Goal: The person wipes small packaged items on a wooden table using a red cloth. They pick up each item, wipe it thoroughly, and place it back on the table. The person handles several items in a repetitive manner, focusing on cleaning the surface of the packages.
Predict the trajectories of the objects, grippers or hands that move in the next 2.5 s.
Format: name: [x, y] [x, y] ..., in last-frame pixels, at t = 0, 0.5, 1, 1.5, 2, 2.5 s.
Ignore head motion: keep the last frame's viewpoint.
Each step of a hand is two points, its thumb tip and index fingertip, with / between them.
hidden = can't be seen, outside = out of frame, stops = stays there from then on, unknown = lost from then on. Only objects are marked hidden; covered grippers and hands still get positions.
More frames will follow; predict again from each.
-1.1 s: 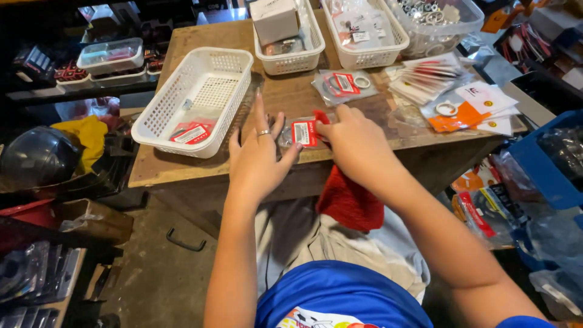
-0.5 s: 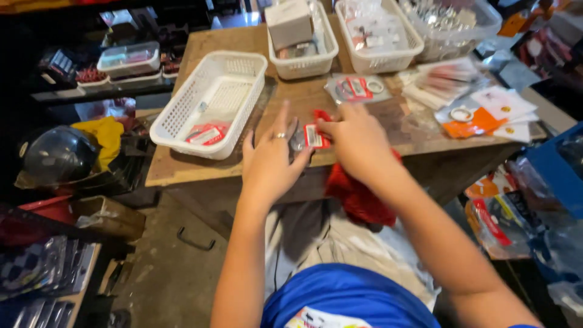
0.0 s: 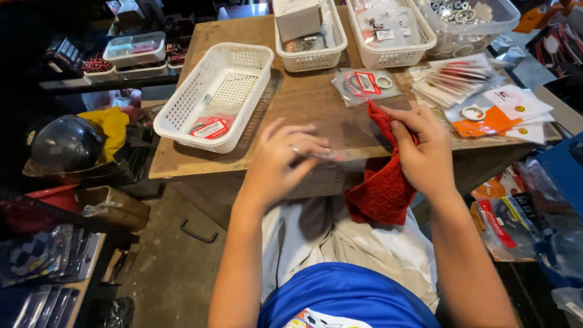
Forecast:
red cloth: [383, 182] [372, 181] [364, 197] [364, 205] [361, 205] [366, 193]
small clear packet with metal ring and red label: [326, 155] [324, 135] [318, 133] [322, 132] stops
left hand: [321, 162]/[324, 157] [321, 133]/[313, 118] [317, 133]/[314, 120] [317, 131]/[314, 117] [310, 126]/[313, 116] [313, 125]/[318, 112]
right hand: [393, 122]/[383, 111] [382, 108]/[379, 95] [339, 139]/[332, 130] [353, 154]/[341, 137] [354, 153]/[344, 139] [349, 130]/[343, 122]

